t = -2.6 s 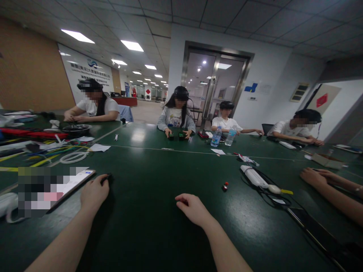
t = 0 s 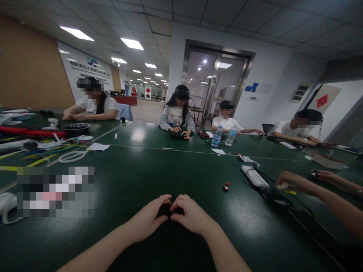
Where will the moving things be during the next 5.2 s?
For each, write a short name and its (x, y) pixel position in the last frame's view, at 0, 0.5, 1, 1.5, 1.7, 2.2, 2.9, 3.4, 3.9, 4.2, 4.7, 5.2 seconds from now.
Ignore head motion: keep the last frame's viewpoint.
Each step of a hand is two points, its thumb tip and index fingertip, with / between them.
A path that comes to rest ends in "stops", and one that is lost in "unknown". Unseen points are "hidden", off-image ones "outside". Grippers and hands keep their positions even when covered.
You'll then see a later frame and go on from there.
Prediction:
small USB receiver: hidden (186, 186) (199, 184) (200, 184) (201, 184) (201, 183) (202, 183) (198, 180) hidden hidden hidden hidden
left hand: (165, 218)/(171, 197) (165, 218)/(171, 198) (166, 217)/(172, 202) (166, 217)/(174, 205) (165, 216)/(173, 203) (165, 217)/(173, 203) (164, 217)/(172, 203) (164, 216)/(172, 202) (164, 217)/(171, 199) (164, 217)/(171, 203) (165, 216)/(171, 207) (160, 212)/(170, 209)
right hand: (173, 218)/(171, 212) (188, 189)/(187, 186) (202, 183)/(201, 181) (203, 181)/(203, 181) (204, 180)/(203, 180) (204, 181)/(204, 181) (202, 181)/(204, 181) (199, 181)/(199, 180) (173, 210)/(171, 203) (173, 215)/(169, 209) (172, 216)/(169, 210) (180, 199)/(177, 197)

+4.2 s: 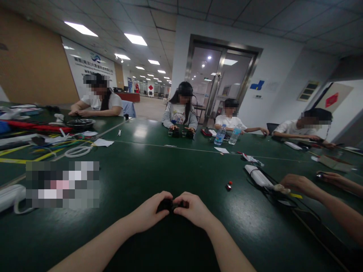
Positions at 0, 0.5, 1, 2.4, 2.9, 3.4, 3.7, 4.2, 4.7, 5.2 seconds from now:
black computer mouse: (168, 205) (168, 205) (171, 201) hidden (105, 173) stops
right hand: (176, 212)/(172, 205) (175, 213)/(172, 207) (183, 197)/(180, 194) (196, 186)/(193, 187) stops

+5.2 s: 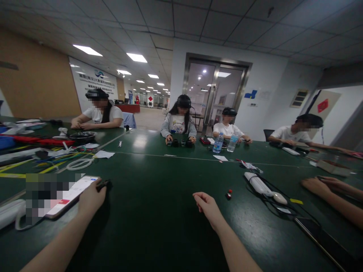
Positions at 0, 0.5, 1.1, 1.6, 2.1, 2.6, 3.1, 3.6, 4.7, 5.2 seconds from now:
black computer mouse: (104, 184) (170, 213) (169, 213) (170, 214) (170, 213) (170, 214) (170, 213) (170, 213) hidden (108, 185)
small USB receiver: hidden hidden (204, 189) (199, 189) (198, 190) (200, 193) (196, 192) (183, 202) hidden hidden
left hand: (108, 185)/(105, 180) (168, 222)/(173, 201) (166, 221)/(171, 203) stops
right hand: (196, 196)/(193, 197) (176, 224)/(173, 209) (204, 190)/(204, 188) (200, 192)/(200, 188) (199, 192)/(199, 189) (198, 194)/(199, 190) (195, 195)/(196, 189) (183, 206)/(182, 201) (192, 200)/(190, 198) (192, 205)/(189, 202)

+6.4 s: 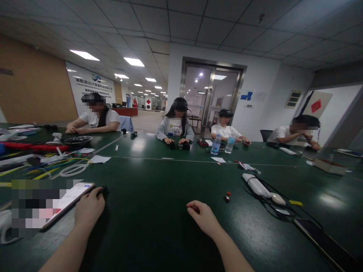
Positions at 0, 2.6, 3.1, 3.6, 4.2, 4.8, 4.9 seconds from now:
black computer mouse: (102, 191) (102, 191) (102, 191) (127, 202) (166, 220) stops
right hand: (190, 210)/(187, 206) (189, 211)/(186, 207) (189, 210)/(186, 208) (188, 211)/(184, 206) (175, 225)/(173, 218) (198, 194)/(198, 189) (198, 194)/(198, 189)

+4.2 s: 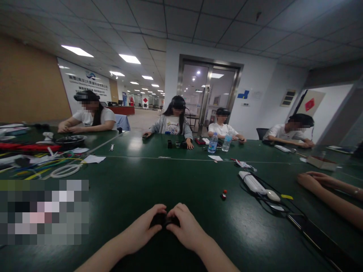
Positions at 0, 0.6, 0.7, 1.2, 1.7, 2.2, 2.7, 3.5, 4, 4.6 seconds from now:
left hand: (160, 228)/(167, 208) (159, 228)/(168, 217) stops
right hand: (171, 224)/(170, 217) (195, 193)/(195, 188) (195, 193)/(195, 188) (197, 193)/(194, 190) (195, 194)/(196, 188) (194, 193)/(193, 191) (197, 192)/(195, 189) stops

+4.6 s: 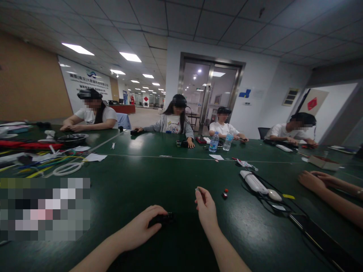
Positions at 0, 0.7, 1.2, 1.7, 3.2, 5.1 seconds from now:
black computer mouse: (163, 218) (163, 218) (161, 218) (160, 219) (100, 189) (100, 189)
left hand: (160, 226)/(169, 216) (159, 226)/(166, 207) (161, 226)/(168, 212) (160, 227)/(168, 219) (100, 189)/(100, 187) (98, 190)/(99, 187)

